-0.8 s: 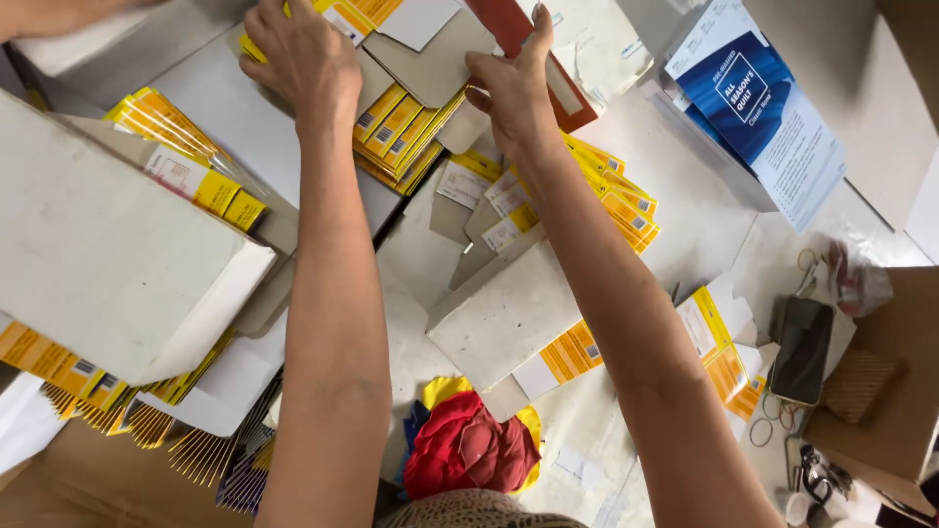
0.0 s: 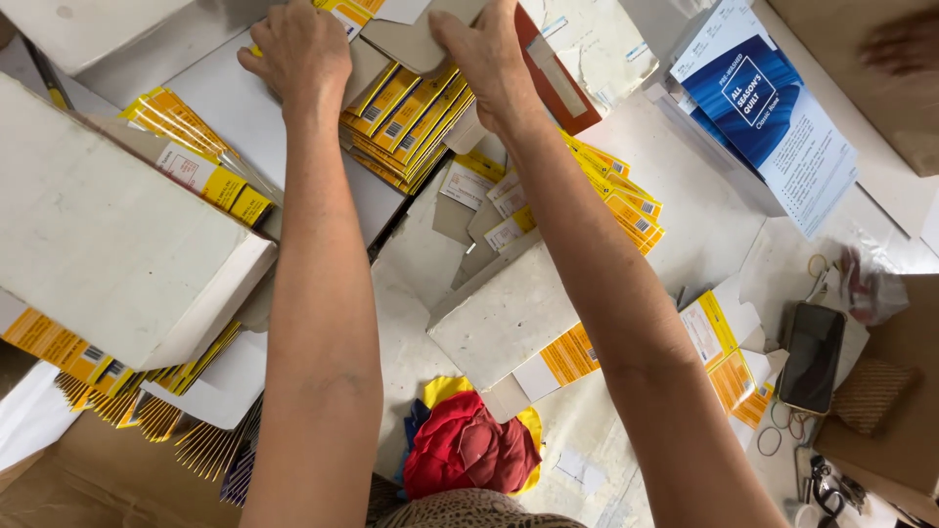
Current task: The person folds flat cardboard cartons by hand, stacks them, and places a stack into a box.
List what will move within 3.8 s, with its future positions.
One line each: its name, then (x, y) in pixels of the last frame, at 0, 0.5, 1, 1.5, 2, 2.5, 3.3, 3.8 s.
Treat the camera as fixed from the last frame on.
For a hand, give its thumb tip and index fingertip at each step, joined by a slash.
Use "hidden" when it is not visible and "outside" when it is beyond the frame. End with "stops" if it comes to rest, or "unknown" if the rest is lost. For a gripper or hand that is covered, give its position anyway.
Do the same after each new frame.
stack of flat yellow cartons: (384, 22) (383, 19) (447, 80) (650, 327) (659, 493) (658, 515) (652, 527) outside
flat yellow and white carton: hidden hidden hidden hidden hidden (667, 469) (687, 414) (687, 414)
left hand: (316, 24)/(314, 22) (311, 20)/(311, 24) (374, 3)/outside (621, 400)/(609, 353) (610, 504)/(639, 444) (627, 512)/(653, 464) (633, 523)/(633, 460) (625, 526)/(623, 468)
right hand: (439, 18)/outside outside (547, 54)/(581, 17) (671, 448)/(688, 365) (659, 521)/(747, 496) (653, 526)/(747, 487) outside/(756, 516) outside/(750, 525)

